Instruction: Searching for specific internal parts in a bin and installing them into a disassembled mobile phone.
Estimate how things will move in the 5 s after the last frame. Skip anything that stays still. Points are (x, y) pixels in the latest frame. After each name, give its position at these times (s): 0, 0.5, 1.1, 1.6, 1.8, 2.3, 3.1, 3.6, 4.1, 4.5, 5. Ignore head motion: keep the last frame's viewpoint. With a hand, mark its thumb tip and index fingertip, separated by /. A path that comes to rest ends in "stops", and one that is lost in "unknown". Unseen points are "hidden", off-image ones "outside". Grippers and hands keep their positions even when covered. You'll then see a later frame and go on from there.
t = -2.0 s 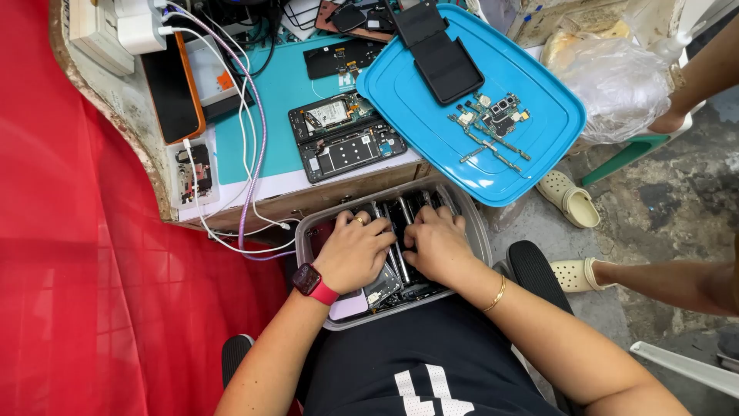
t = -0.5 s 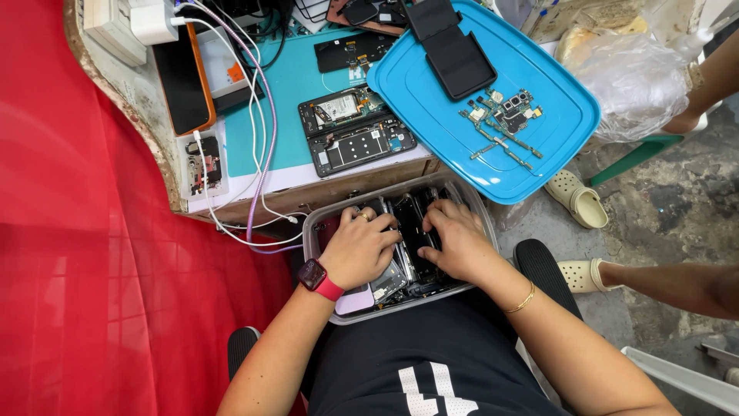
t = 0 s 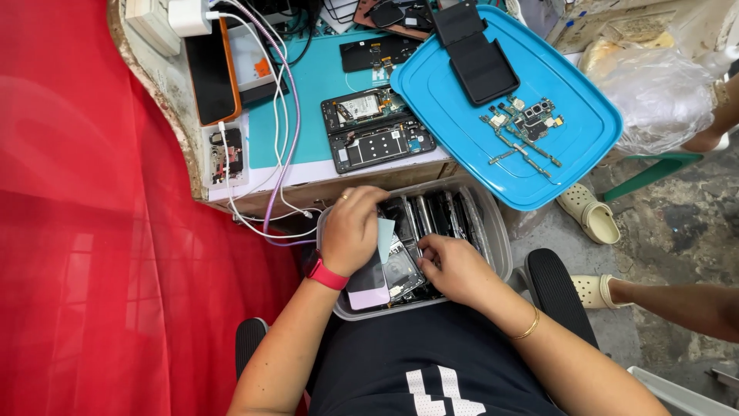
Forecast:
stack of phone panels with pink back cover: (372, 273) (363, 268) (453, 237) (453, 229) (453, 229) (453, 229) hidden hidden hidden hidden hidden
stack of opened phones with grey panel: hidden hidden (374, 259) (374, 259) (374, 259) (372, 257) (457, 233) (440, 223) stops
left hand: (369, 208)/(389, 197) (321, 192)/(326, 177) (322, 192)/(326, 181) (346, 195)/(351, 187) (344, 195)/(345, 185) (340, 194)/(342, 186) (355, 195)/(362, 192) (381, 216)/(386, 212) (376, 259)/(376, 242) (377, 265)/(383, 253) (365, 266)/(373, 255)
right hand: (423, 262)/(419, 249) (357, 262)/(392, 216) (461, 233)/(474, 209) (422, 251)/(418, 220) (392, 266)/(408, 220) (376, 257)/(399, 226) (471, 230)/(485, 196) (440, 257)/(411, 233) (412, 267)/(401, 236) (401, 243)/(382, 208) (380, 225)/(382, 213)

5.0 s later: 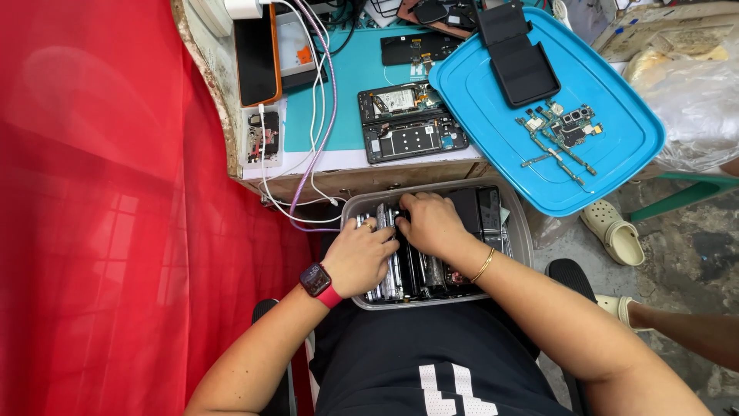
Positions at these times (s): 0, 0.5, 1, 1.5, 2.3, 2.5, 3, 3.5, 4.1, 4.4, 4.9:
black folded phone chassis: (408, 263) (408, 263) (408, 263) (410, 258) (476, 254) (478, 255) (469, 245) (454, 244) (451, 239) (447, 241) (434, 231)
small black plastic board cover: hidden hidden hidden hidden (479, 209) (482, 209) (482, 209) (466, 203) (463, 194) (455, 194) (443, 188)
left hand: (384, 258)/(393, 248) (384, 259)/(392, 248) (389, 255)/(393, 243) (384, 254)/(390, 244) (420, 244)/(429, 231) (428, 252)/(433, 227) (480, 302)/(427, 211) (464, 274)/(432, 205) (429, 229)/(444, 196) (414, 236)/(424, 206) (419, 240)/(424, 198)
right hand: (402, 219)/(405, 208) (408, 226)/(412, 208) (429, 227)/(411, 220) (407, 223)/(416, 209) (465, 207)/(452, 195) (470, 205)/(456, 191) (478, 199)/(463, 188) (486, 204)/(467, 185) (489, 192)/(472, 176) (448, 237)/(442, 229) (439, 245)/(435, 230)

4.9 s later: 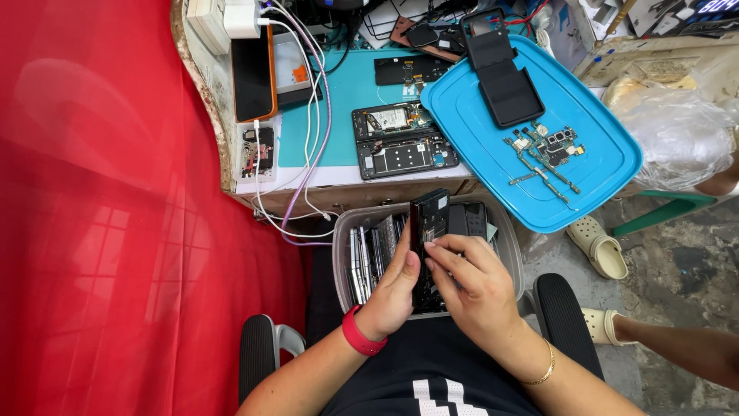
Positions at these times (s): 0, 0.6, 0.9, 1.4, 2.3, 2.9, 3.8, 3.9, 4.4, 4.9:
small black plastic board cover: (435, 203) (440, 211) (436, 207) (437, 208) (430, 202) (430, 202) (437, 219) (438, 223) (440, 267) hidden
left hand: (412, 254)/(417, 213) (408, 252)/(411, 220) (401, 251)/(405, 223) (409, 250)/(411, 216) (398, 236)/(413, 210) (416, 254)/(413, 211) (431, 294)/(425, 228) (432, 293)/(425, 228) (431, 290)/(419, 221) (442, 297)/(429, 224)
right hand: (432, 259)/(429, 245) (433, 254)/(428, 249) (430, 255)/(423, 242) (428, 259)/(431, 247) (454, 254)/(451, 239) (430, 260)/(432, 253) (435, 245)/(439, 229) (443, 236)/(447, 224) (449, 274)/(450, 258) (442, 251)/(432, 241)

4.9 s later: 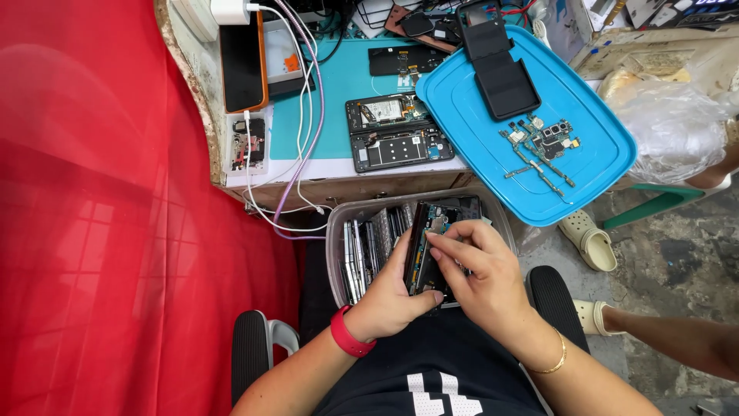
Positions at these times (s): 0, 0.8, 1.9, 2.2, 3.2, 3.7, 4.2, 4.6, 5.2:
black folded phone chassis: (427, 254) (432, 268) (431, 295) (429, 290) (432, 267) (424, 265) (417, 275) (421, 277) (432, 266)
small blue circuit board with long arm: (438, 220) (441, 232) (457, 261) (456, 256) (454, 238) (443, 234) (439, 243) (441, 250) (442, 239)
left hand: (437, 292)/(424, 218) (438, 313)/(434, 237) (408, 332)/(446, 258) (417, 314)/(451, 251) (410, 307)/(429, 230) (408, 312)/(429, 230) (398, 315)/(425, 234) (408, 317)/(432, 236) (420, 309)/(428, 229)
right hand: (437, 246)/(428, 236) (446, 252)/(436, 255) (446, 300)/(422, 296) (432, 291)/(427, 284) (419, 286)/(420, 290) (471, 249)/(467, 243) (472, 265)/(450, 251) (454, 260)/(460, 263) (462, 255)/(450, 239)

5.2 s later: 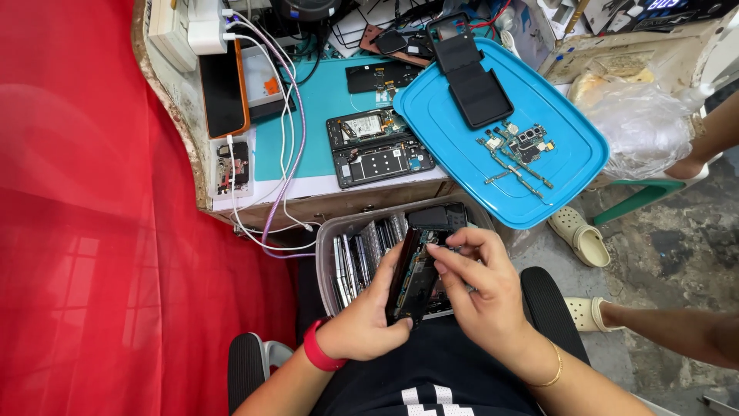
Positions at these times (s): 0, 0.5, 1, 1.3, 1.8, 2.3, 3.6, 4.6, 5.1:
black folded phone chassis: (417, 275) (420, 276) (418, 270) (422, 270) (422, 270) (424, 270) (416, 267) (405, 263) (398, 270)
left hand: (408, 319)/(410, 239) (415, 318)/(415, 240) (416, 310)/(405, 241) (420, 310)/(408, 244) (418, 311)/(408, 243) (420, 311)/(411, 243) (412, 305)/(409, 238) (412, 301)/(392, 224) (391, 286)/(401, 234)
right hand: (445, 262)/(431, 247) (435, 255)/(438, 247) (451, 257)/(440, 244) (447, 259)/(438, 242) (441, 255)/(440, 249) (441, 254)/(441, 252) (429, 252)/(435, 260) (432, 256)/(429, 236) (424, 253)/(423, 238)

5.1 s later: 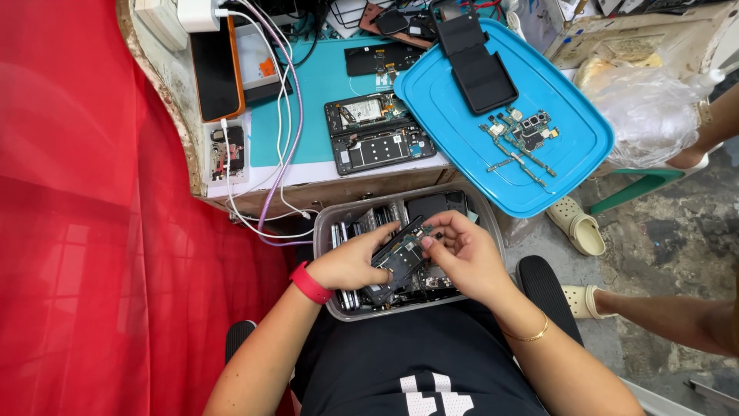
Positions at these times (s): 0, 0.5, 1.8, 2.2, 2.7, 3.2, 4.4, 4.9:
black folded phone chassis: (400, 259) (369, 260) stops
small blue circuit board with long arm: (423, 242) (375, 244) (305, 281) stops
left hand: (392, 275)/(403, 222) (382, 265)/(376, 245) (320, 267)/(314, 267) (321, 265)/(316, 268) (324, 265)/(317, 269) (325, 266)/(318, 270) (324, 263)/(316, 264) (323, 262)/(314, 263)
right hand: (426, 241)/(425, 226) (388, 245)/(386, 235) (345, 272)/(347, 269) (346, 266)/(348, 264) (342, 266)/(346, 264) (339, 267)/(345, 266) (335, 262)/(348, 263) (341, 263)/(349, 260)

